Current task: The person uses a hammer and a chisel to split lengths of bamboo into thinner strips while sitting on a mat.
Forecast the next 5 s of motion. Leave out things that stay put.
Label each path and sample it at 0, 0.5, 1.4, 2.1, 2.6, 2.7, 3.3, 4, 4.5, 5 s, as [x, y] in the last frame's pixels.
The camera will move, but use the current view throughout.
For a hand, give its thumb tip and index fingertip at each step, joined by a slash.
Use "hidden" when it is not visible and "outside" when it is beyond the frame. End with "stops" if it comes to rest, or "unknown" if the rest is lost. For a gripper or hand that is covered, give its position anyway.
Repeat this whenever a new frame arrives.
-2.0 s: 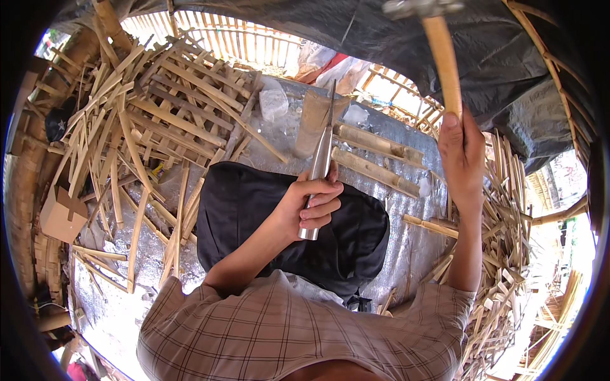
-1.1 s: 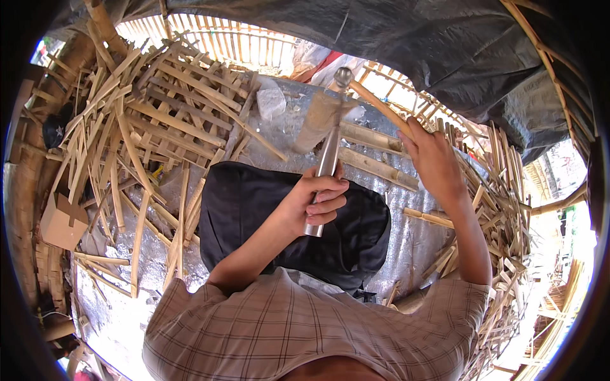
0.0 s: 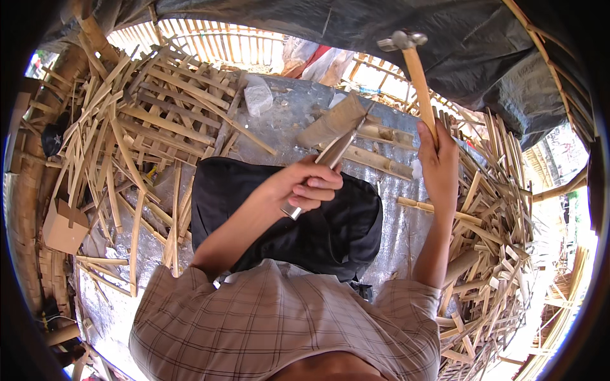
wooden-handled hammer: [419, 86] [402, 141] [413, 51] [377, 72] [424, 64] [438, 74] [373, 106] [426, 76] [384, 101] [370, 113]
steel-handled chisel blade: [329, 158] [283, 79] [276, 77] [275, 79] [291, 83] [296, 81] [301, 87] [305, 87] [311, 85] [317, 96]
wide, partly split bamboo piece: [334, 122] [319, 110] [313, 116] [309, 114] [323, 119] [327, 120] [331, 120] [333, 121] [337, 116] [341, 124]
left hand: [335, 173]/[332, 172] [300, 83]/[295, 88] [279, 93]/[262, 83] [275, 94]/[260, 87] [289, 98]/[276, 86] [290, 97]/[278, 86] [294, 103]/[281, 91] [299, 101]/[284, 91] [303, 101]/[288, 91] [312, 111]/[304, 94]
right hand: [420, 127]/[423, 138] [404, 168]/[404, 183] [396, 91]/[398, 90] [397, 109]/[405, 117] [414, 94]/[418, 99] [408, 102]/[413, 104] [389, 136]/[398, 134] [406, 129]/[413, 135] [390, 130]/[397, 133] [388, 142]/[395, 143]

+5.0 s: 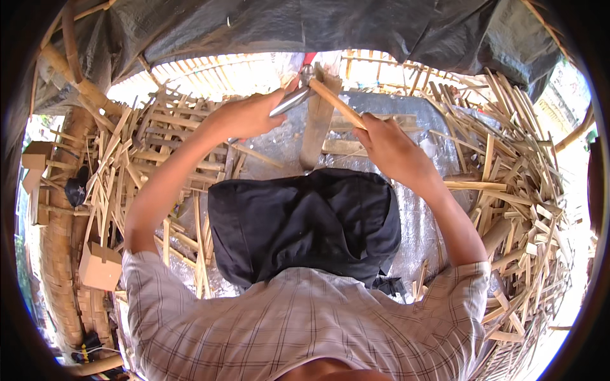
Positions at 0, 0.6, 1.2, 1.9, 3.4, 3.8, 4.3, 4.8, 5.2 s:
wooden-handled hammer: [338, 103] [365, 111] [410, 61] [386, 60] [346, 147] [341, 183] [345, 189] [353, 189] [350, 187]
steel-handled chisel blade: [288, 103] [263, 95] [268, 89] [264, 88] [260, 91] [262, 148] [269, 253] [262, 247] [302, 264]
wide, partly split bamboo piece: [318, 122] [308, 124] [310, 118] [308, 116] [308, 112] [310, 132] [272, 201] [267, 197] [304, 205]
left hand: [286, 118]/[277, 104] [247, 103]/[245, 91] [247, 99]/[242, 92] [245, 100]/[241, 92] [249, 109]/[237, 102] [253, 175]/[254, 169] [288, 276]/[288, 267] [278, 279]/[280, 272] [304, 283]/[306, 278]
right hand: [364, 126]/[373, 125] [389, 146]/[399, 154] [391, 113]/[396, 122] [378, 110]/[390, 115] [348, 173]/[353, 180] [336, 196]/[342, 198] [344, 191]/[351, 197] [352, 194]/[357, 198] [351, 194]/[356, 198]

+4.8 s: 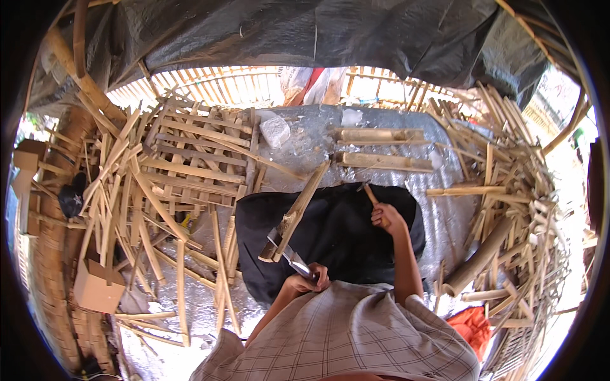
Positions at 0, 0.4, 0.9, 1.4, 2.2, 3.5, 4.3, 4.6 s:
wooden-handled hammer: [373, 198] [369, 197] [364, 198] [360, 198] [370, 199] [373, 188] [424, 100] [389, 132]
steel-handled chisel blade: [295, 261] [336, 274] [344, 272] [337, 271] [347, 274] [310, 157] [349, 154] [349, 148]
wide, partly split bamboo piece: [298, 210] [333, 215] [355, 214] [348, 212] [358, 211] [335, 137] [322, 131] [321, 125]
left hand: [317, 291]/[316, 284] [340, 292]/[340, 288] [341, 282]/[343, 282] [338, 280]/[344, 276] [353, 280]/[356, 279] [310, 161]/[319, 166] [365, 155]/[364, 163] [364, 147]/[363, 153]
right hand: [372, 204]/[377, 207] [370, 204]/[376, 207] [363, 205]/[367, 209] [359, 203]/[361, 208] [367, 206]/[369, 209] [370, 199]/[370, 202] [429, 137]/[428, 146] [410, 151]/[417, 153]

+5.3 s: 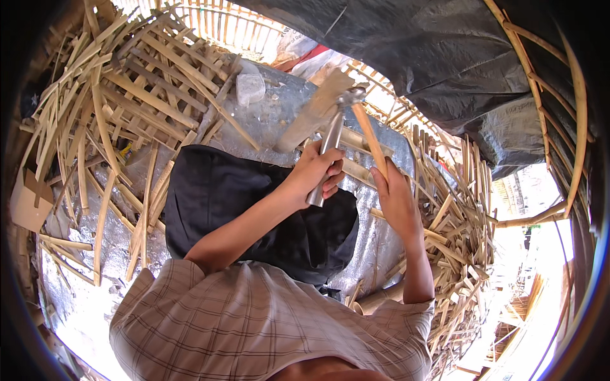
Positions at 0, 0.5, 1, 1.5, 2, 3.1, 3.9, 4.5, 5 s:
wooden-handled hammer: [370, 136] [400, 133] [446, 135] [372, 139] [418, 130] [376, 141] [319, 195] [387, 138] [403, 121]
steel-handled chisel blade: [329, 145] [325, 141] [326, 145] [335, 145] [334, 154] [334, 155] [276, 99] [300, 79] [287, 74]
wide, partly split bamboo piece: [315, 110] [313, 107] [315, 110] [326, 111] [327, 116] [331, 119] [321, 101] [324, 104] [314, 102]
left hand: [345, 153]/[339, 157] [341, 151]/[334, 156] [341, 157]/[335, 160] [346, 158]/[338, 156] [349, 169]/[342, 165] [345, 173]/[338, 167] [280, 112]/[272, 106] [283, 85]/[282, 76] [268, 78]/[270, 67]
right hand: [390, 165]/[393, 170] [404, 169]/[405, 175] [401, 163]/[400, 174] [383, 168]/[387, 169] [408, 170]/[407, 172] [387, 175]/[389, 174] [313, 200]/[313, 209] [380, 154]/[375, 164] [395, 147]/[394, 154]

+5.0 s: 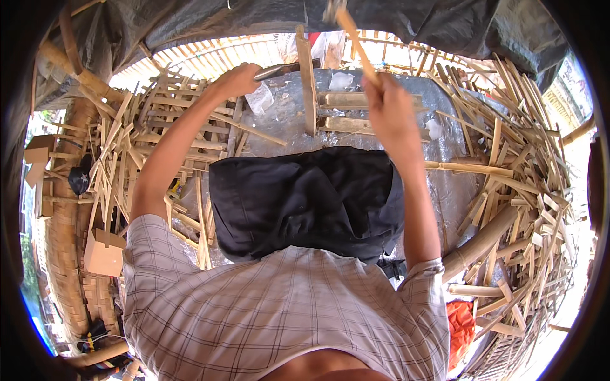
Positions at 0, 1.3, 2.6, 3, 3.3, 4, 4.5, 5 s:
wooden-handled hammer: [361, 53] [351, 87] [374, 32] [348, 55] [331, 79] [340, 170] [339, 171] [346, 173]
steel-handled chisel blade: [271, 71] [280, 65] [266, 70] [259, 73] [263, 73] [278, 64] [285, 90] [287, 115]
wide, partly split bamboo piece: [308, 83] [318, 75] [304, 74] [298, 74] [303, 72] [311, 68] [319, 69] [302, 80]
left hand: [256, 82]/[255, 74] [266, 72]/[265, 65] [256, 79]/[251, 74] [251, 83]/[246, 77] [252, 82]/[247, 76] [266, 75]/[262, 70] [291, 99]/[288, 93] [297, 128]/[295, 123]
right hand: [367, 81]/[376, 90] [358, 106]/[365, 112] [360, 33]/[373, 32] [353, 76]/[359, 82] [340, 96]/[342, 82] [335, 181]/[339, 185] [333, 181]/[336, 185] [340, 183]/[345, 188]

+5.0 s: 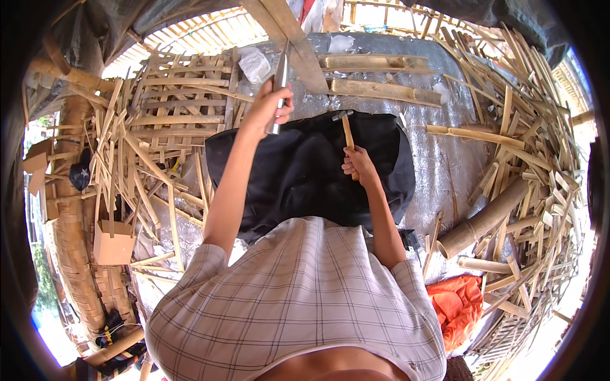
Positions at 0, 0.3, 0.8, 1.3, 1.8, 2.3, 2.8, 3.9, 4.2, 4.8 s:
wooden-handled hammer: [349, 138] [354, 105] [336, 61] [331, 52] [341, 47] [363, 97] [350, 62] [297, 58] outside [308, 29]
steel-handled chisel blade: [280, 81] [290, 90] [305, 81] [309, 71] [313, 66] [278, 58] [275, 75] [290, 73] [287, 75] [285, 77]
wide, partly split bamboo piece: [294, 43] [285, 50] [296, 42] [302, 31] [308, 28] [270, 34] [264, 40] [278, 36] [274, 37] [271, 38]
left hand: [292, 94]/[290, 89] [304, 100]/[296, 95] [322, 90]/[313, 87] [322, 83]/[312, 81] [325, 79]/[317, 76] [294, 64]/[285, 66] [290, 82]/[282, 83] [306, 79]/[295, 78] [304, 82]/[295, 79] [301, 84]/[291, 83]
right hand: [344, 149]/[349, 154] [354, 122]/[360, 132] [348, 82]/[357, 85] [345, 75]/[355, 79] [356, 67]/[365, 67] [372, 99]/[380, 102] [350, 80]/[354, 93] [314, 73]/[324, 68] [312, 31]/[328, 28] [318, 49]/[328, 44]

